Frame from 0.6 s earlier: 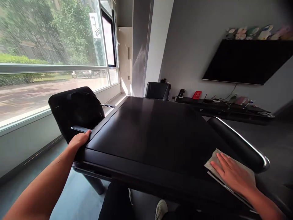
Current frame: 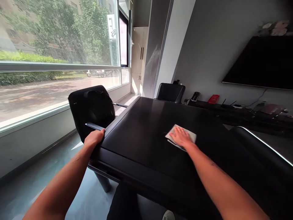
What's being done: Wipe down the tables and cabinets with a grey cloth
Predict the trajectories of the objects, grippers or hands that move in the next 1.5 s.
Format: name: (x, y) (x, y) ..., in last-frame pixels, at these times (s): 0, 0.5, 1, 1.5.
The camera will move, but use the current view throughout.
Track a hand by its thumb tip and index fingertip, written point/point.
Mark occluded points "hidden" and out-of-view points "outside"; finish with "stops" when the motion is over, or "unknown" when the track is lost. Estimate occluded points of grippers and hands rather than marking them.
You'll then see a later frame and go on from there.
folded grey cloth: (181, 137) (142, 136) (193, 145) (236, 162)
right hand: (169, 133)/(174, 128) (132, 134)/(138, 127) (183, 139)/(188, 134) (221, 151)/(231, 150)

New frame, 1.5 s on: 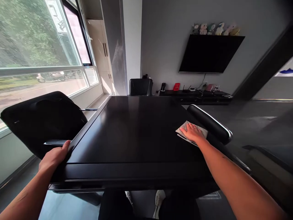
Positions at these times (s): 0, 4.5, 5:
folded grey cloth: (192, 133) (168, 111) (183, 114)
right hand: (182, 128)/(188, 125) (161, 108)/(166, 107) (174, 110)/(181, 109)

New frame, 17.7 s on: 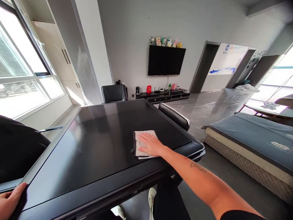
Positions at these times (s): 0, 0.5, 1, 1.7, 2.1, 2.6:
folded grey cloth: (146, 144) (157, 138) (108, 159) (140, 137) (132, 137) (79, 161)
right hand: (139, 148)/(139, 137) (147, 140)/(149, 132) (94, 170)/(97, 152) (131, 139)/(134, 131) (122, 138)/(126, 130) (59, 171)/(70, 153)

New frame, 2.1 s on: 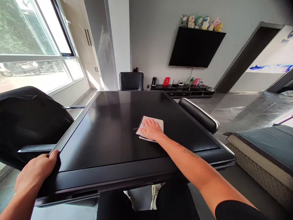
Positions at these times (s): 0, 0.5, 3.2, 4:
folded grey cloth: (150, 129) (100, 141) (151, 123) (76, 146)
left hand: (59, 149)/(51, 159) (60, 147)/(52, 158) (61, 150)/(52, 161) (53, 150)/(53, 157)
right hand: (141, 128)/(144, 121) (84, 146)/(92, 132) (141, 121)/(145, 117) (58, 158)/(63, 142)

